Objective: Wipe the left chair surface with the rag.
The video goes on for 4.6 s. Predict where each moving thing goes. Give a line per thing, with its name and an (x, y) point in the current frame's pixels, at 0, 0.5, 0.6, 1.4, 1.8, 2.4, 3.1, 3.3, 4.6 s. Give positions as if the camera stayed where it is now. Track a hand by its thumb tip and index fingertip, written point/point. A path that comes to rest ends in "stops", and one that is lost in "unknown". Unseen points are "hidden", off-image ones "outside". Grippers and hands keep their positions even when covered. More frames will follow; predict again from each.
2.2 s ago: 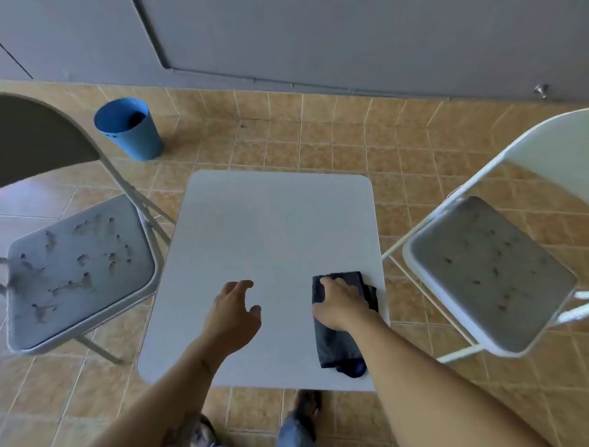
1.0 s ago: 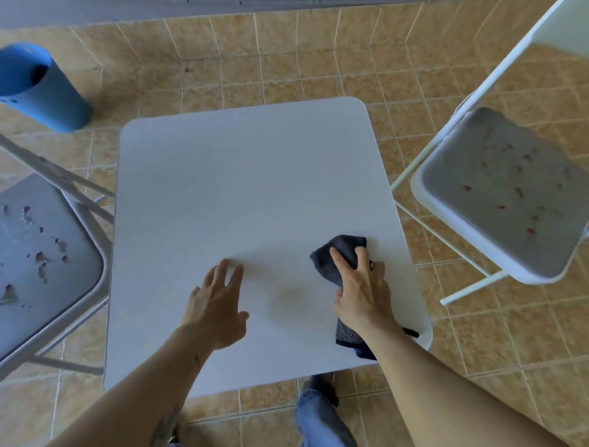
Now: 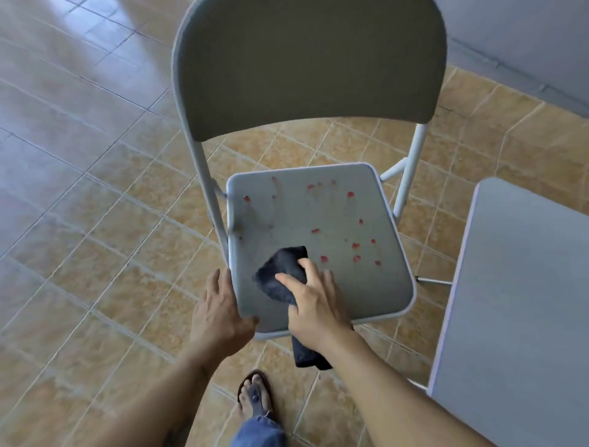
dark gray rag: (299, 302) (281, 296) (293, 294) (307, 297) (342, 284) (292, 231) (352, 250) (335, 259) (350, 209)
left hand: (257, 315)/(233, 266) (260, 319)/(225, 271) (259, 320)/(226, 274) (259, 319)/(228, 277) (253, 289)/(229, 263) (254, 293)/(226, 272) (256, 294)/(228, 270) (271, 267)/(244, 245) (273, 258)/(240, 244)
right hand: (296, 302)/(280, 270) (265, 320)/(252, 283) (288, 315)/(269, 282) (309, 308)/(276, 281) (336, 291)/(313, 264) (286, 238)/(266, 209) (345, 255)/(331, 220) (322, 273)/(305, 239) (343, 212)/(327, 186)

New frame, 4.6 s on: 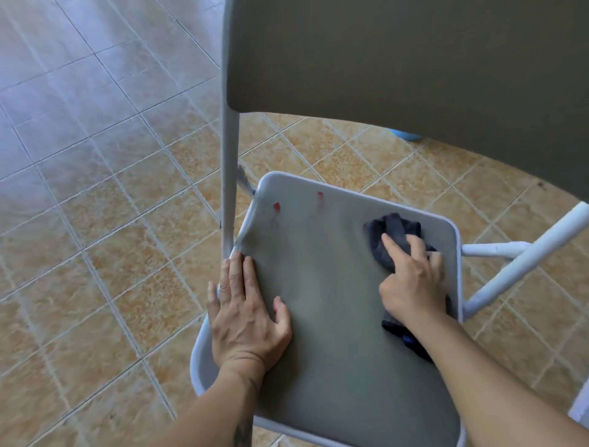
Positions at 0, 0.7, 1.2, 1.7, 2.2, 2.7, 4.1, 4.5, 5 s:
dark gray rag: (410, 278) (334, 221) (322, 207) (383, 271) (314, 272) (428, 274) (440, 393) (342, 396) (302, 270)
left hand: (277, 300)/(245, 262) (278, 301)/(245, 264) (278, 300)/(246, 262) (277, 301)/(244, 262) (277, 302)/(245, 261) (278, 301)/(246, 261) (273, 300)/(253, 264) (219, 331)/(211, 290) (214, 337)/(199, 296)
right hand: (397, 277)/(387, 232) (321, 227)/(304, 187) (312, 214)/(296, 175) (377, 273)/(365, 232) (281, 288)/(284, 243) (415, 269)/(422, 229) (438, 396)/(428, 342) (325, 420)/(314, 354) (292, 275)/(276, 229)

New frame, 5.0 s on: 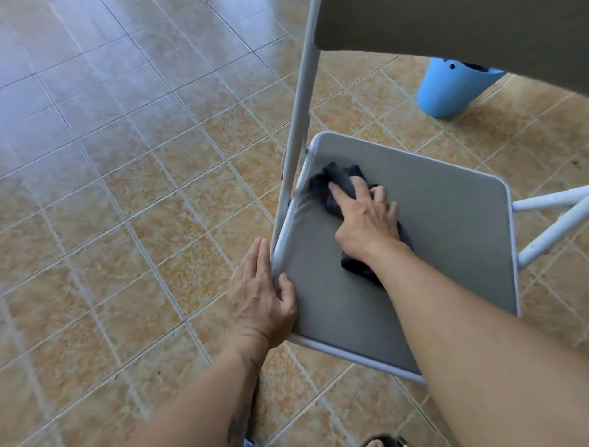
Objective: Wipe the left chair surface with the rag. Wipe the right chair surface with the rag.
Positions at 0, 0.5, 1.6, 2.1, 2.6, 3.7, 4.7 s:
dark gray rag: (361, 219) (339, 216) (390, 172) (378, 210) (496, 293) (432, 395) hidden
left hand: (284, 275)/(264, 241) (284, 274)/(265, 242) (320, 236)/(297, 198) (318, 233)/(298, 194) (321, 230)/(300, 194) (360, 319)/(367, 281) unknown
right hand: (351, 224)/(334, 181) (333, 226)/(305, 187) (384, 178)/(372, 139) (364, 220)/(349, 184) (489, 291)/(479, 251) (445, 384)/(442, 330) unknown

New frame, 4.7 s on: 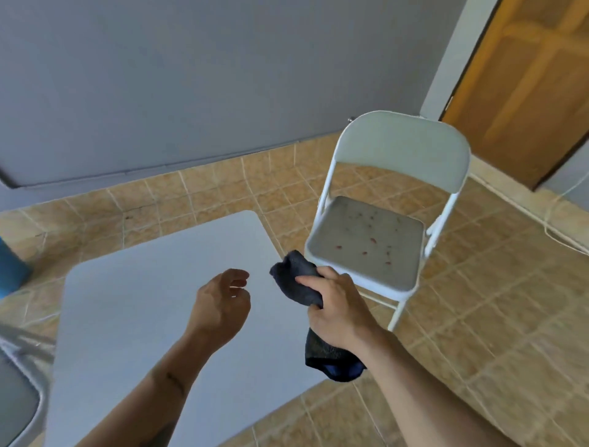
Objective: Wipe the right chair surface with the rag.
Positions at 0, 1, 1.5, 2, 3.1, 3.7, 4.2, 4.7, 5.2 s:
dark gray rag: (320, 315) (335, 258) (341, 259) (402, 267) (358, 234) (347, 226) (356, 215) (366, 212) (390, 226)
left hand: (236, 291)/(249, 274) (310, 243)/(311, 237) (313, 243)/(312, 233) (330, 245)/(319, 235) (329, 240)/(316, 229) stops
right hand: (316, 304)/(296, 278) (331, 265)/(326, 246) (338, 269)/(330, 246) (395, 272)/(390, 251) (356, 238)/(341, 230) (346, 231)/(332, 222) (351, 218)/(340, 208) (361, 210)/(354, 199) (387, 227)/(378, 215)

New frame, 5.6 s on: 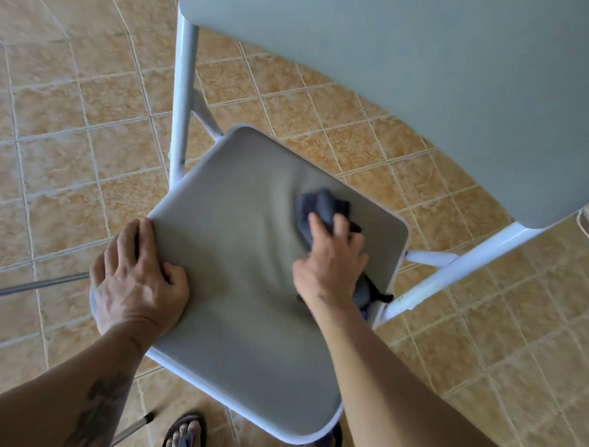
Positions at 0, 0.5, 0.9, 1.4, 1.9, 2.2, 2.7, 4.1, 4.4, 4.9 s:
dark gray rag: (333, 253) (387, 248) (279, 284) (316, 258) (175, 269) (236, 200) (268, 233) (347, 348) (350, 361) outside
left hand: (171, 268)/(144, 223) (172, 267)/(146, 223) (171, 268)/(145, 223) (171, 268)/(145, 226) (100, 261)/(105, 233) (125, 252)/(119, 230) (130, 252)/(128, 244) (243, 344)/(210, 292) (238, 351)/(214, 289) outside
right hand: (308, 254)/(314, 211) (377, 240)/(388, 204) (256, 302)/(251, 252) (313, 251)/(308, 215) (191, 277)/(153, 259) (250, 193)/(233, 157) (275, 236)/(254, 202) (335, 344)/(317, 299) (339, 342)/(324, 297) outside/(41, 446)

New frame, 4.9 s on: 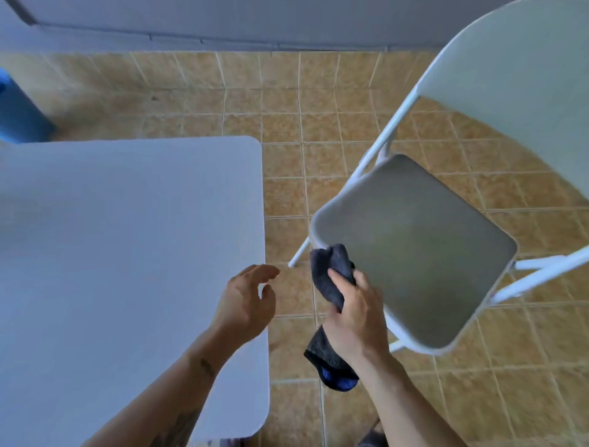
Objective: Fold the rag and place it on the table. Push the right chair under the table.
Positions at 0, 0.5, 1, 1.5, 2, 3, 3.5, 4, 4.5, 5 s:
dark gray rag: (333, 318) (177, 339) (187, 348) (178, 337) (180, 342) (175, 333) stops
white folding chair with gray seat: (451, 217) (451, 217) (451, 217) (451, 217) (451, 217) (451, 217) (451, 217) (451, 217) (427, 206) (432, 218)
left hand: (264, 286)/(278, 271) (129, 299)/(151, 280) (161, 290)/(165, 279) (133, 287)/(137, 276) (125, 341)/(134, 289) (236, 285)/(257, 236) outside outside outside outside
right hand: (337, 305)/(329, 266) (193, 312)/(185, 286) (196, 303)/(201, 286) (207, 287)/(203, 267) (215, 324)/(222, 294) (390, 308)/(376, 234) unknown

